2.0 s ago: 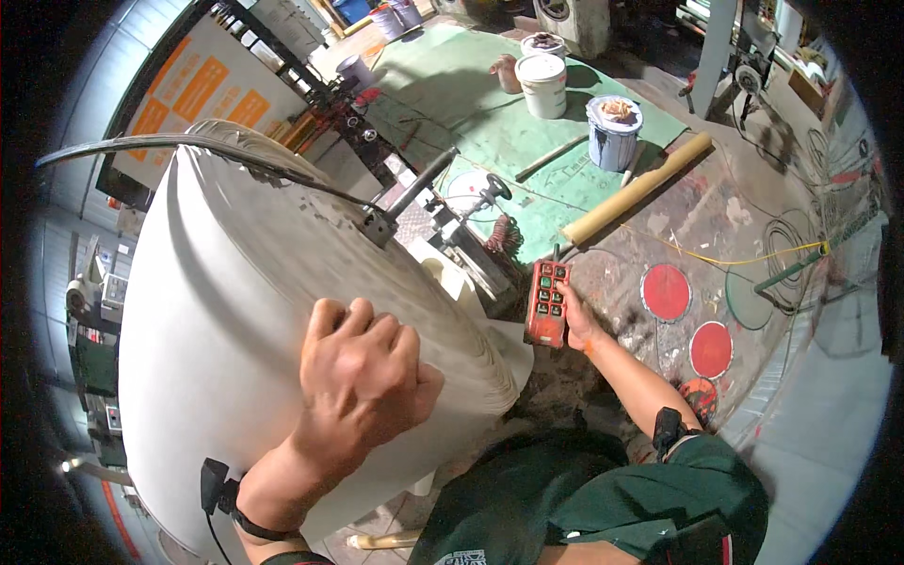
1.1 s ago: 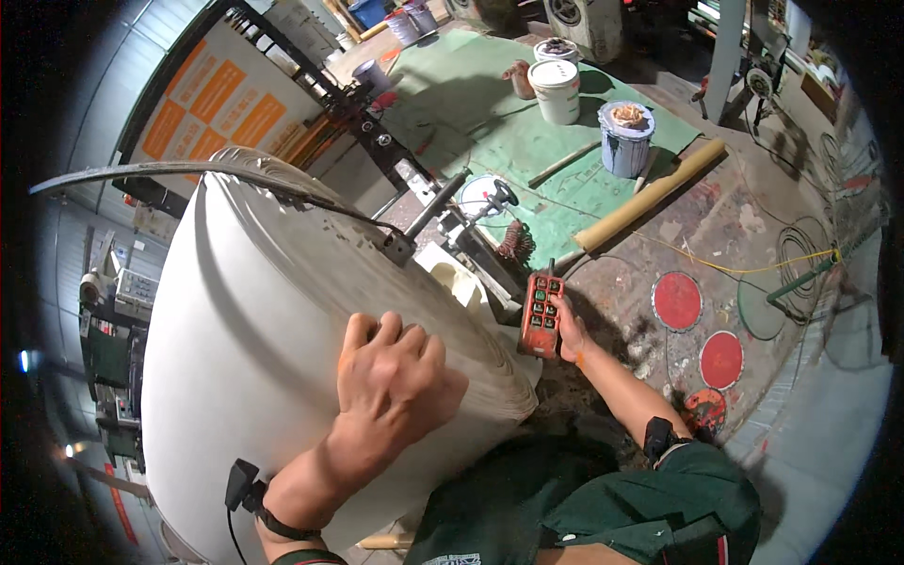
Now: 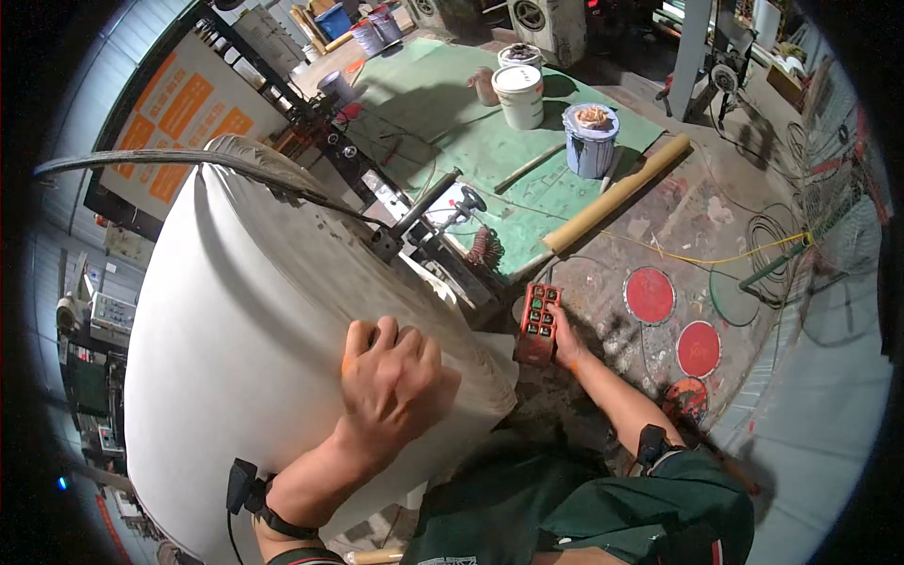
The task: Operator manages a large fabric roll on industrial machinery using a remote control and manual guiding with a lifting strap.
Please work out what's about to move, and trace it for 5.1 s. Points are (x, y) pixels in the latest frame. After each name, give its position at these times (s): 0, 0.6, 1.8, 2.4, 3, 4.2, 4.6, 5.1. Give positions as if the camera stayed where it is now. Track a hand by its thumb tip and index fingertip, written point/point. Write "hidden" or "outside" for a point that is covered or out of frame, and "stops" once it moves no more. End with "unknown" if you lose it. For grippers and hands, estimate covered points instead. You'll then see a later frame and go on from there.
red remote control: (538, 323) (541, 326) (546, 325) (570, 335) (238, 361) (129, 436) (130, 429) (130, 424)
large white fabric roll: (290, 353) (291, 356) (265, 369) (252, 385) (237, 456) (186, 511) (181, 504) (179, 500)
gray lifting strap with hook: (212, 158) (226, 149) (240, 150) (208, 135) (100, 331) hidden hidden hidden
gray lifting strap with hook: hidden hidden hidden hidden (123, 489) (138, 479) (135, 472) (134, 468)
left hand: (432, 366)/(420, 370) (423, 367)/(416, 372) (452, 376)/(439, 378) (450, 383)/(436, 378) (205, 528)/(205, 540) (213, 539)/(214, 530) (210, 535)/(211, 526) (208, 534)/(211, 524)
right hand: (551, 305)/(536, 308) (554, 309)/(538, 309) (566, 309)/(544, 312) (593, 314)/(565, 316) (221, 384)/(226, 324) (124, 433)/(128, 417) (125, 430)/(129, 415) (128, 425)/(132, 412)

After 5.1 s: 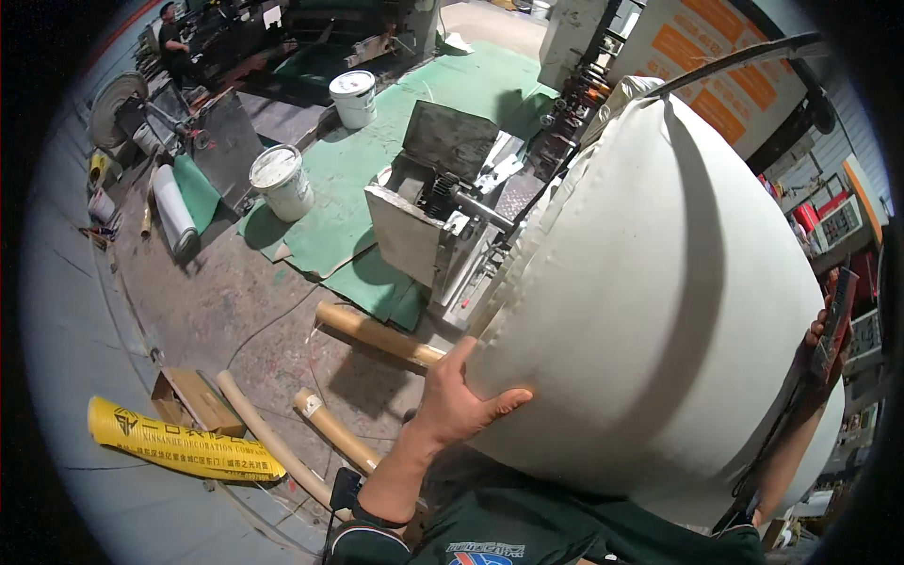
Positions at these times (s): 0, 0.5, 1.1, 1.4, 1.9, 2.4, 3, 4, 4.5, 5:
red remote control: (835, 325) (817, 323) (765, 503) (688, 534) (652, 542) (687, 543) (724, 516) (733, 508) (745, 492) (739, 499)
large white fabric roll: (661, 314) (652, 316) (665, 324) (688, 342) (691, 328) (701, 341) (756, 363) (750, 363) (738, 381) (738, 381)
gray lifting strap with hook: hidden hidden hidden hidden (850, 377) (850, 377) (850, 377) (850, 377) (850, 377) (845, 339)
gray lifting strap with hook: (671, 86) (644, 82) (797, 134) hidden hidden hidden hidden hidden hidden hidden
left hand: (530, 398)/(494, 347) (508, 385)/(477, 337) (620, 413)/(620, 384) (760, 420)/(776, 374) (790, 440)/(806, 412) (810, 439)/(823, 415) (801, 469)/(802, 468) (800, 467)/(802, 466) (813, 457)/(815, 457) (850, 341)/(845, 335)
right hand: (837, 324)/(825, 301) (829, 311)/(815, 288) (782, 498)/(774, 481) (698, 531)/(692, 525) (662, 534)/(649, 537) (695, 536)/(687, 536) (728, 511)/(724, 512) (740, 503)/(736, 500) (752, 488)/(745, 486) (746, 492)/(741, 491)

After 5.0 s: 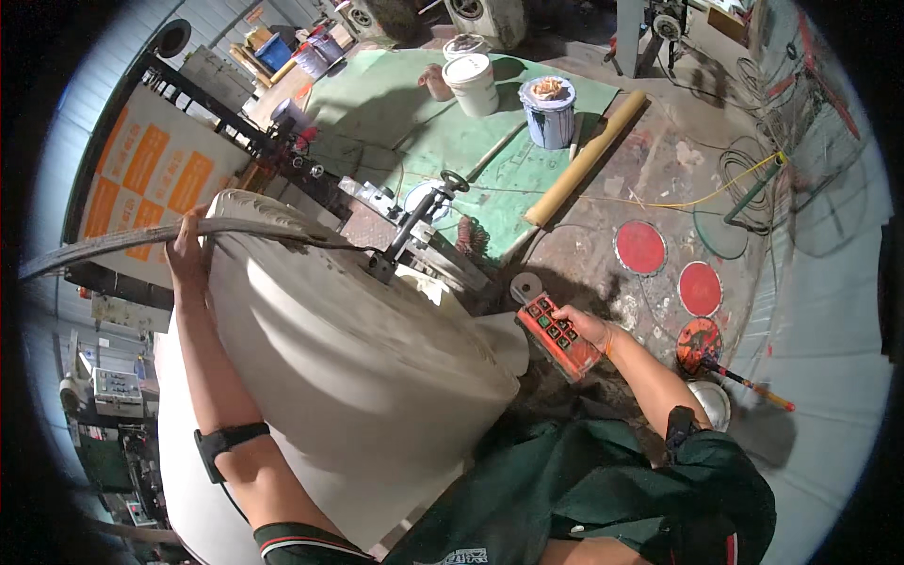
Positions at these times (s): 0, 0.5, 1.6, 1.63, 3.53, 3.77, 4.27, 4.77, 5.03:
red remote control: (558, 336) (567, 337) (545, 294) (547, 294) (548, 284) (544, 283) (544, 279) (544, 288) (553, 292)
left hand: (193, 216)/(202, 214) (190, 211)/(204, 206) (182, 222)/(194, 217) (181, 222)/(193, 217) (174, 216)/(192, 213) (171, 216)/(191, 213) (174, 214)/(194, 212) (184, 215)/(201, 213) (200, 204)/(214, 204)
right hand: (555, 313)/(545, 330) (564, 314)/(552, 332) (544, 260)/(532, 276) (545, 260)/(534, 276) (552, 251)/(534, 264) (552, 254)/(533, 265) (552, 256)/(537, 266) (551, 261)/(536, 269) (561, 267)/(547, 280)

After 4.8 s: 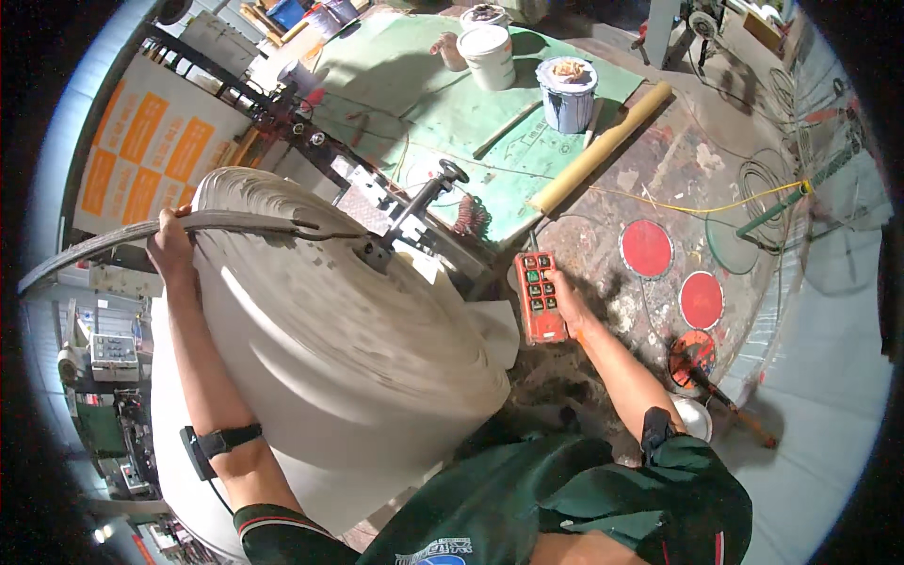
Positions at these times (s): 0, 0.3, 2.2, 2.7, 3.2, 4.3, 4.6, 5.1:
red remote control: (540, 297) (549, 302) (623, 333) (573, 318) (266, 518) (201, 518) (203, 523) (207, 525)
gray lifting strap with hook: (184, 222) (185, 214) (110, 234) (207, 544) outside (176, 482) (178, 457) (199, 491)
gray lifting strap with hook: hidden hidden (133, 481) (133, 481) (133, 481) (133, 481) (133, 481) (183, 523)
left hand: (167, 210)/(185, 204) (182, 200)/(197, 197) (57, 269)/(66, 250) (225, 536)/(218, 526) outside (195, 495)/(197, 491) (209, 484)/(210, 475) (225, 510)/(218, 504)
right hand: (551, 270)/(534, 275) (560, 277)/(544, 287) (633, 304)/(608, 301) (578, 293)/(549, 290) (246, 514)/(245, 508) (186, 519)/(189, 503) (189, 526)/(192, 508) (192, 527)/(196, 509)

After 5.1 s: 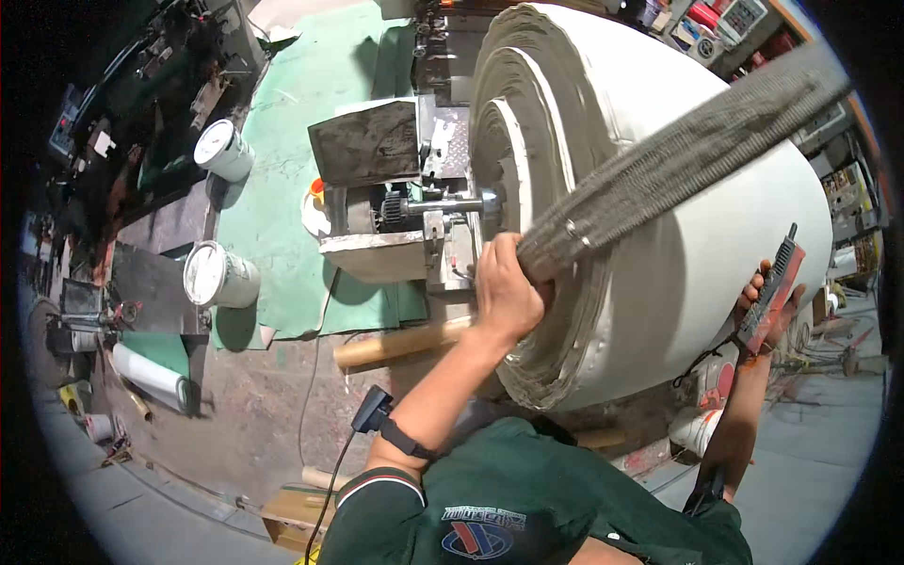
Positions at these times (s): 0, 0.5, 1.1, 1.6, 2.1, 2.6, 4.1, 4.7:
red remote control: (771, 295) (762, 340) (739, 312) (734, 352) (737, 365) (730, 357) (566, 439) (485, 408)
gray lifting strap with hook: (621, 195) (654, 313) (595, 188) (524, 36) (478, 80) (564, 144) (239, 363) (154, 337)
gray lifting strap with hook: (636, 209) (654, 337) (708, 296) (675, 128) (591, 152) (657, 229) (308, 485) (143, 398)
left hand: (528, 268)/(519, 242) (552, 362)/(551, 325) (520, 326)/(521, 310) (509, 304)/(483, 286) (451, 295)/(471, 276) (504, 297)/(480, 289) (359, 417)/(336, 423) (219, 382)/(209, 387)
right hand: (802, 287)/(766, 259) (794, 318)/(788, 295) (770, 299)/(739, 294) (746, 361)/(739, 333) (747, 368)/(734, 342) (741, 355)/(729, 336) (564, 444)/(548, 416) (476, 407)/(473, 390)

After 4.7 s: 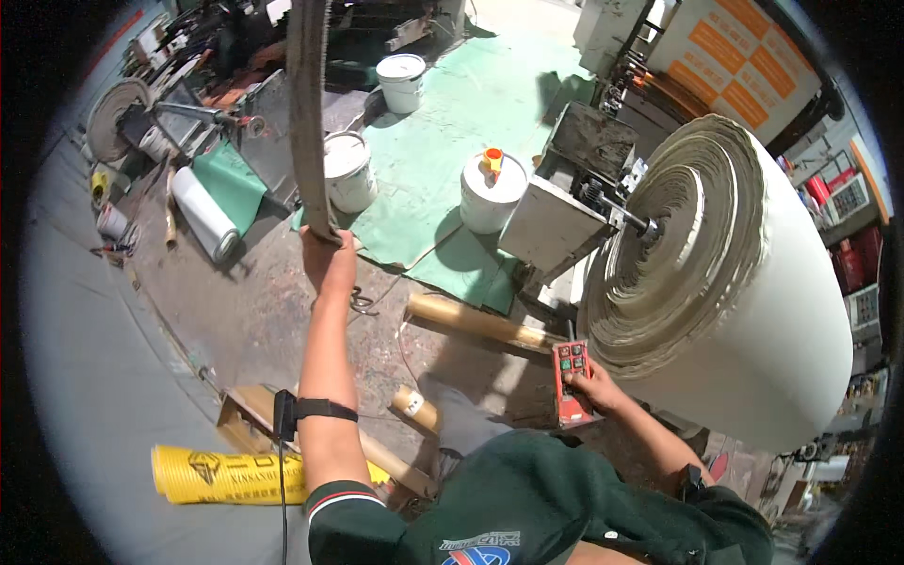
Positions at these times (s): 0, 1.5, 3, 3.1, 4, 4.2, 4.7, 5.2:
red remote control: (572, 383) (346, 159) (312, 166) (316, 166) stops
gray lifting strap with hook: (311, 148) (50, 240) (109, 255) (118, 244) hidden hidden hidden hidden
gray lifting strap with hook: (318, 153) (49, 252) (110, 259) (118, 248) hidden hidden hidden hidden
left hand: (340, 232)/(323, 231) (136, 229)/(139, 253) (94, 225)/(90, 245) (106, 216)/(101, 236) (175, 169)/(173, 170) (235, 131)/(235, 129) (258, 115)/(257, 110) (272, 100)/(269, 90)
right hand: (568, 377)/(567, 365) (347, 162)/(348, 165) (312, 170)/(325, 171) (315, 170)/(328, 170) (316, 213)/(336, 210) (336, 249)/(352, 259) (347, 293)/(343, 309) (373, 281)/(366, 291)

